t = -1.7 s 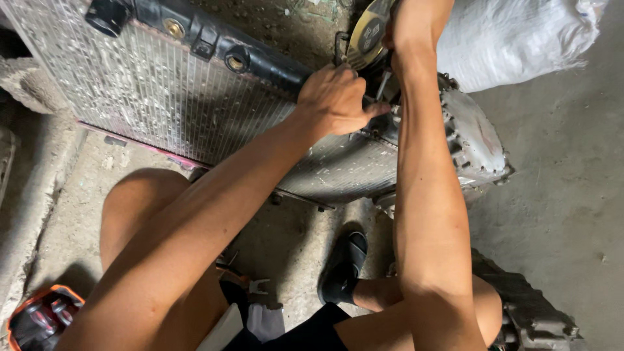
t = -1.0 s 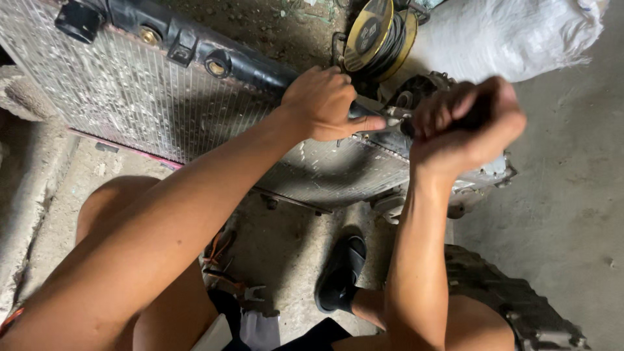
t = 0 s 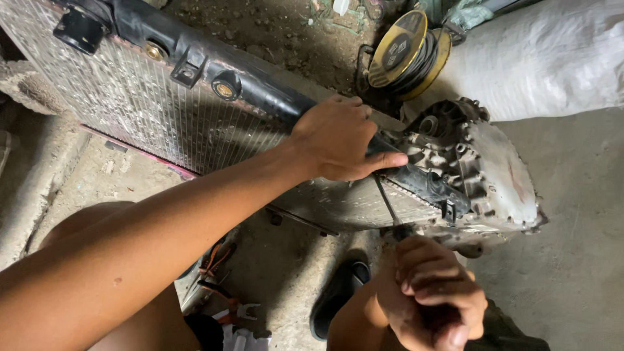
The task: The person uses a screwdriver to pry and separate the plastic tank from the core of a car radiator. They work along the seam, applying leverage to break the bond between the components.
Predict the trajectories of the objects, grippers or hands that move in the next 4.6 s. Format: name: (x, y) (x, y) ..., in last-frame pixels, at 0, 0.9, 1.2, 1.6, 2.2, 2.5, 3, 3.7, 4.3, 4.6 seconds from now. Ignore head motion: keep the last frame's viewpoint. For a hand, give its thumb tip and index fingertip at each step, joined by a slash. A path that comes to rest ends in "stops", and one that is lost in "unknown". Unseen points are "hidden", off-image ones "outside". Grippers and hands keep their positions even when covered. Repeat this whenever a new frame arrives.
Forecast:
black-handled screwdriver: (401, 232) (408, 235) (413, 224) (418, 217) (428, 206) (458, 224) (431, 240) (411, 237) (412, 218) (402, 209)
right hand: (462, 331)/(428, 296) (441, 309)/(435, 299) (479, 315)/(442, 280) (520, 283)/(462, 260) (580, 198)/(509, 213) outside/(539, 268) (546, 342)/(482, 297) (499, 342)/(451, 296) (534, 318)/(464, 261) (509, 272)/(449, 240)

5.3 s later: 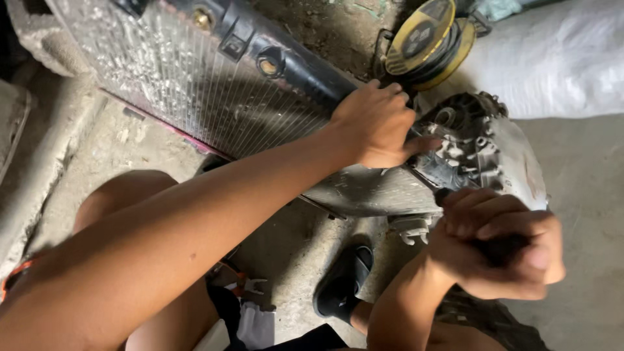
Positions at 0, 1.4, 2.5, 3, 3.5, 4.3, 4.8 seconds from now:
black-handled screwdriver: (443, 197) (458, 228) (459, 223) (470, 215) (477, 239) (484, 203) (500, 169)
left hand: (437, 149)/(377, 136) (431, 136)/(374, 142) (420, 131)/(369, 142) stops
right hand: (562, 285)/(494, 232) (581, 324)/(523, 286) (588, 319)/(526, 276) (620, 294)/(552, 252) (608, 325)/(540, 294) outside/(566, 229) outside/(589, 163)

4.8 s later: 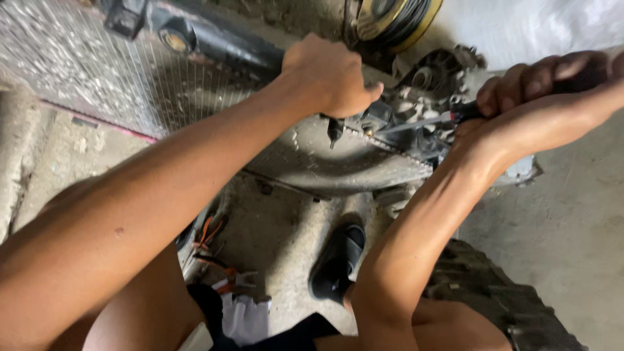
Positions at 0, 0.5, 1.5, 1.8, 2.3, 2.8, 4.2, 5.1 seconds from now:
black-handled screwdriver: (465, 113) (442, 157) (463, 79) (460, 144) (435, 157) (431, 155) (468, 109) (464, 93)
left hand: (375, 86)/(329, 94) (376, 85)/(325, 94) (380, 85)/(337, 75) (376, 84)/(326, 90) (377, 87)/(324, 98) (379, 87)/(325, 102) (376, 87)/(328, 88) (378, 88)/(323, 98)
right hand: outside/(559, 91) (618, 187)/(529, 174) (604, 15)/(531, 49) outside/(546, 151) (574, 191)/(503, 176) (581, 179)/(507, 167) outside/(550, 81) (607, 30)/(543, 54)

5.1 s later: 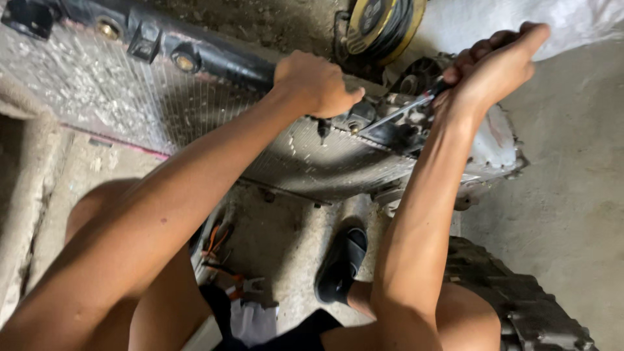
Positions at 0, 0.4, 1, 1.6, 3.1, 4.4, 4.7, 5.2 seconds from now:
black-handled screwdriver: (439, 90) (433, 98) (468, 130) (441, 128) (406, 131) (435, 153) (438, 160) (445, 170)
car radiator with black plastic tank: (216, 111) (216, 108) (235, 129) (235, 129) (228, 127) stops
left hand: (362, 91)/(314, 104) (362, 88)/(320, 91) (338, 37)/(310, 41) outside outside outside outside (258, 53)/(234, 19)
right hand: (551, 25)/(502, 50) (557, 37)/(502, 59) (585, 107)/(552, 118) (565, 88)/(519, 106) (472, 82)/(457, 110) (515, 115)/(480, 150) (514, 122)/(501, 150) (556, 138)/(516, 158)

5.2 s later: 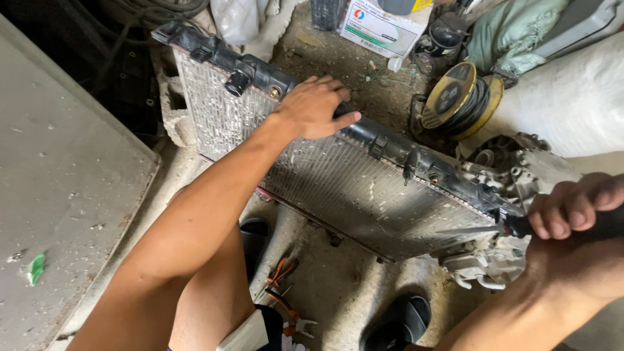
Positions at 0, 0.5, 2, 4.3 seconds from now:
black-handled screwdriver: (518, 226) (433, 190) (433, 106) (437, 190)
left hand: (359, 119)/(343, 97) (380, 129)/(342, 118) (390, 122)/(357, 115) (407, 152)/(369, 145)
right hand: outside/(593, 222) (567, 171)/(506, 201) (549, 31)/(494, 63) (548, 250)/(484, 223)

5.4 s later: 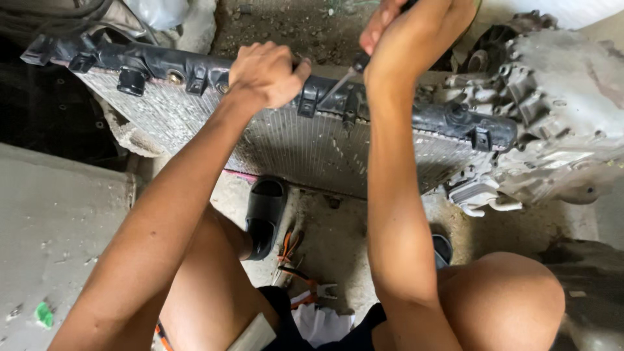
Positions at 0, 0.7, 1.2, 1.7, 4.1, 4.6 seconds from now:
black-handled screwdriver: (360, 63) (358, 62) (356, 54) (353, 46) hidden hidden
left hand: (310, 61)/(281, 83) (299, 68)/(275, 85) (301, 64)/(277, 73) (305, 61)/(281, 66) (305, 61)/(281, 70) (309, 60)/(284, 63)

